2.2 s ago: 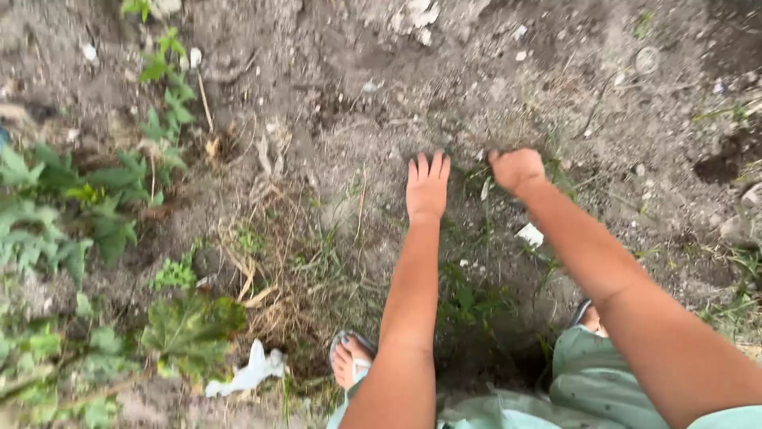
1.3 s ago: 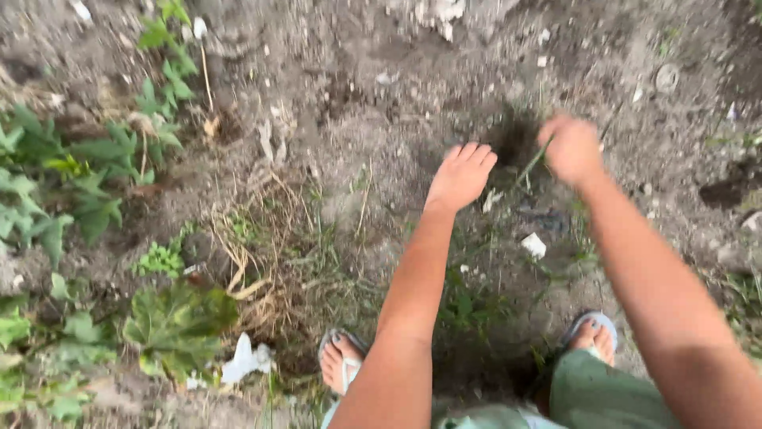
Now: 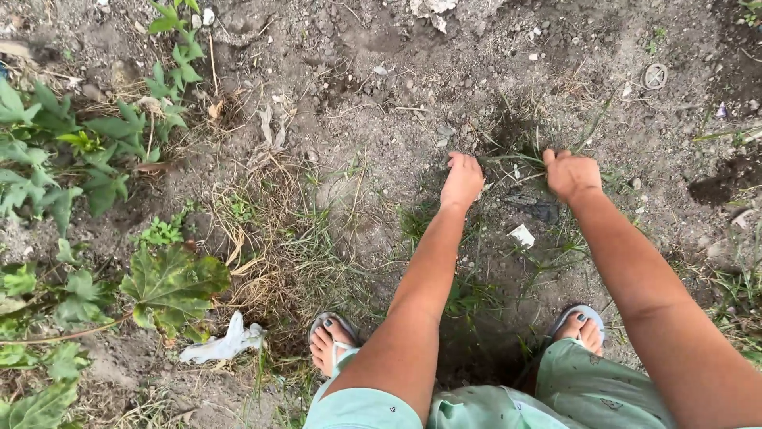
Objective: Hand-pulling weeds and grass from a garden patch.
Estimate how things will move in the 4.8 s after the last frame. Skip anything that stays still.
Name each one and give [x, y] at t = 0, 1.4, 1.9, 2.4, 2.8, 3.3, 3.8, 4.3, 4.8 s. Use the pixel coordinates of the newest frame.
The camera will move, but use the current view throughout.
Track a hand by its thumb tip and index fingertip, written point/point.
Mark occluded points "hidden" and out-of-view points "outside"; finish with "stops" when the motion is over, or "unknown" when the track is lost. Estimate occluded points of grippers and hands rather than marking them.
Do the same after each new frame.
clump of long green grass: [524, 155] [718, 22] [489, 139] [484, 134] [480, 133] [536, 45] [483, 70] [395, 100] [479, 141]
left hand: [469, 178]/[462, 170] [440, 181]/[441, 178] [439, 166]/[439, 173] [450, 162]/[450, 172] [456, 158]/[459, 164] [431, 134]/[425, 110] [404, 152]/[397, 126] [330, 167]/[306, 141] [429, 183]/[433, 167]
right hand: [556, 167]/[554, 166] [705, 41]/[714, 60] [475, 168]/[481, 168] [460, 173]/[472, 166] [469, 173]/[479, 171] [538, 62]/[541, 63] [502, 93]/[493, 89] [411, 118]/[414, 120] [501, 156]/[508, 156]

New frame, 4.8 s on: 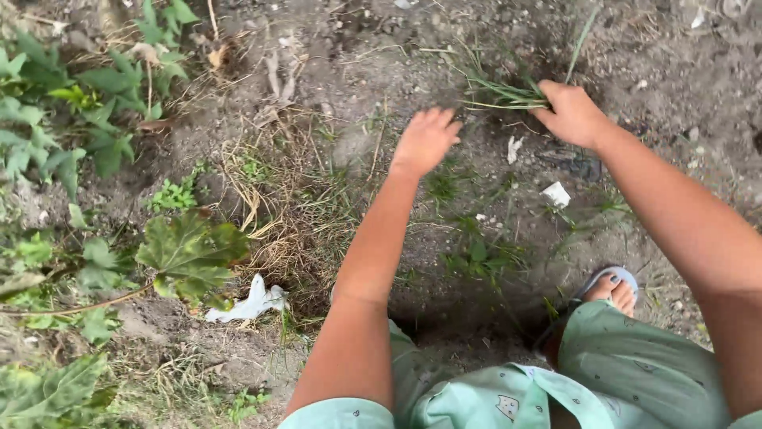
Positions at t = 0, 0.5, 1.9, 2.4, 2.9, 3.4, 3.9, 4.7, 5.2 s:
clump of long green grass: [510, 91] [490, 130] [696, 6] outside outside stops
left hand: [451, 140]/[456, 123] [471, 151]/[474, 147] [544, 63]/[549, 44] outside outside outside outside outside outside
right hand: [535, 108]/[543, 108] [496, 187]/[508, 167] [716, 33]/[719, 51] outside outside outside outside outside [742, 99]/[739, 95]

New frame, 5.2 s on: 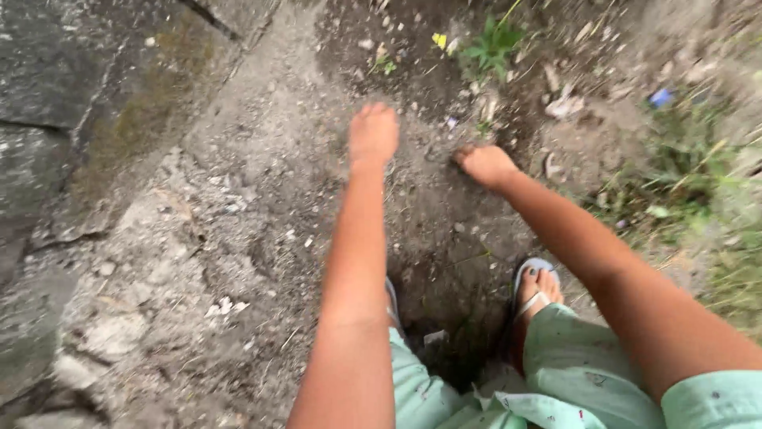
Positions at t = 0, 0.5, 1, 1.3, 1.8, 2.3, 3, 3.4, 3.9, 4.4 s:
small green grass sprig: hidden hidden hidden hidden [488, 116] [432, 101] [434, 98] [433, 98] hidden hidden
left hand: [393, 127]/[390, 125] [400, 141]/[403, 139] [389, 146]/[394, 144] [390, 143]/[395, 141] [435, 125]/[425, 136] [410, 113]/[415, 118] [421, 107]/[422, 116] [419, 101]/[421, 111] [388, 88]/[381, 88] [377, 79]/[382, 73]
right hand: [466, 166]/[463, 162] [460, 168]/[460, 169] [462, 164]/[464, 162] [459, 175]/[469, 167] [489, 102]/[488, 102] [453, 99]/[450, 86] [492, 34]/[494, 37] [476, 47]/[473, 46] [493, 53]/[496, 51] [495, 30]/[491, 13]

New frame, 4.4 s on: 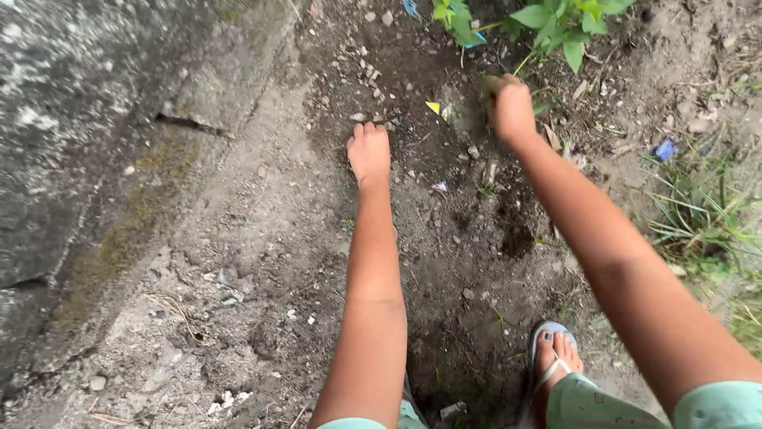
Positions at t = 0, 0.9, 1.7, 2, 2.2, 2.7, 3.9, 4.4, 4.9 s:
left hand: [372, 144]/[377, 138] [417, 154]/[414, 152] [433, 164]/[437, 156] [439, 167]/[432, 172] [440, 193]/[450, 192] [484, 194]/[475, 183] [525, 240]/[522, 229] [522, 235]/[514, 235] [511, 193]/[504, 193]
right hand: [490, 96]/[486, 80] [460, 95]/[478, 90] [553, 109]/[551, 119] [567, 129]/[565, 134] [580, 153]/[572, 155] [571, 191]/[565, 196] [554, 228]/[558, 231] [568, 228]/[574, 233] [579, 205]/[581, 212]

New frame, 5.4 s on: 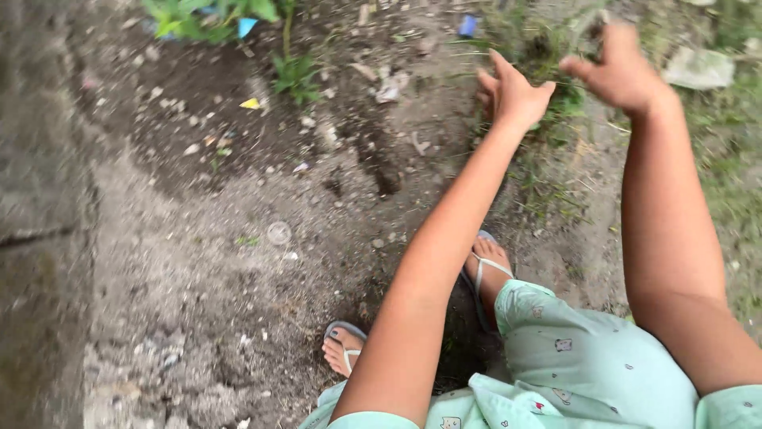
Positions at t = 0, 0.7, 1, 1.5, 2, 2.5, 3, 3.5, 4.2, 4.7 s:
crumpled pale plastic wrapper: [392, 86] [394, 82] [410, 41] [416, 35] stops
left hand: [540, 78]/[492, 56] [347, 164]/[344, 159] [360, 148]/[359, 139] [366, 122]/[355, 106] [370, 121]/[358, 113] [354, 127]/[353, 131] [348, 137]/[348, 141] [322, 206]/[321, 208] [314, 184]/[312, 183] [426, 156]/[443, 132]
right hand: [561, 59]/[593, 46] [379, 124]/[358, 108] [400, 20]/[390, 23] [344, 41]/[340, 36] [379, 59]/[382, 60] [382, 89]/[384, 90] [369, 121]/[368, 119] [367, 114]/[369, 114] [427, 90]/[430, 86] [480, 180]/[465, 174]

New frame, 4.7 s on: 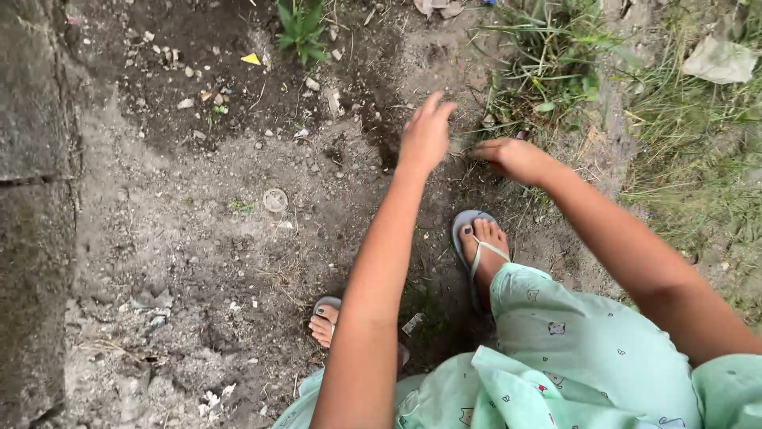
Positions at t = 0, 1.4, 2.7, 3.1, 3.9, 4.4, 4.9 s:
clump of long green grass: [550, 60] [551, 66] [666, 25] [688, 18] stops
left hand: [436, 130]/[456, 106] [429, 151]/[445, 125] [447, 123]/[451, 97] [459, 114]/[463, 89] [440, 120]/[443, 95] [458, 117]/[460, 93] [433, 124]/[437, 102]
right hand: [488, 160]/[473, 153] [589, 64]/[589, 81] [663, 29]/[683, 0] [619, 40]/[607, 29] [505, 73]/[518, 69] [557, 68]/[559, 57] [553, 83]/[561, 88]

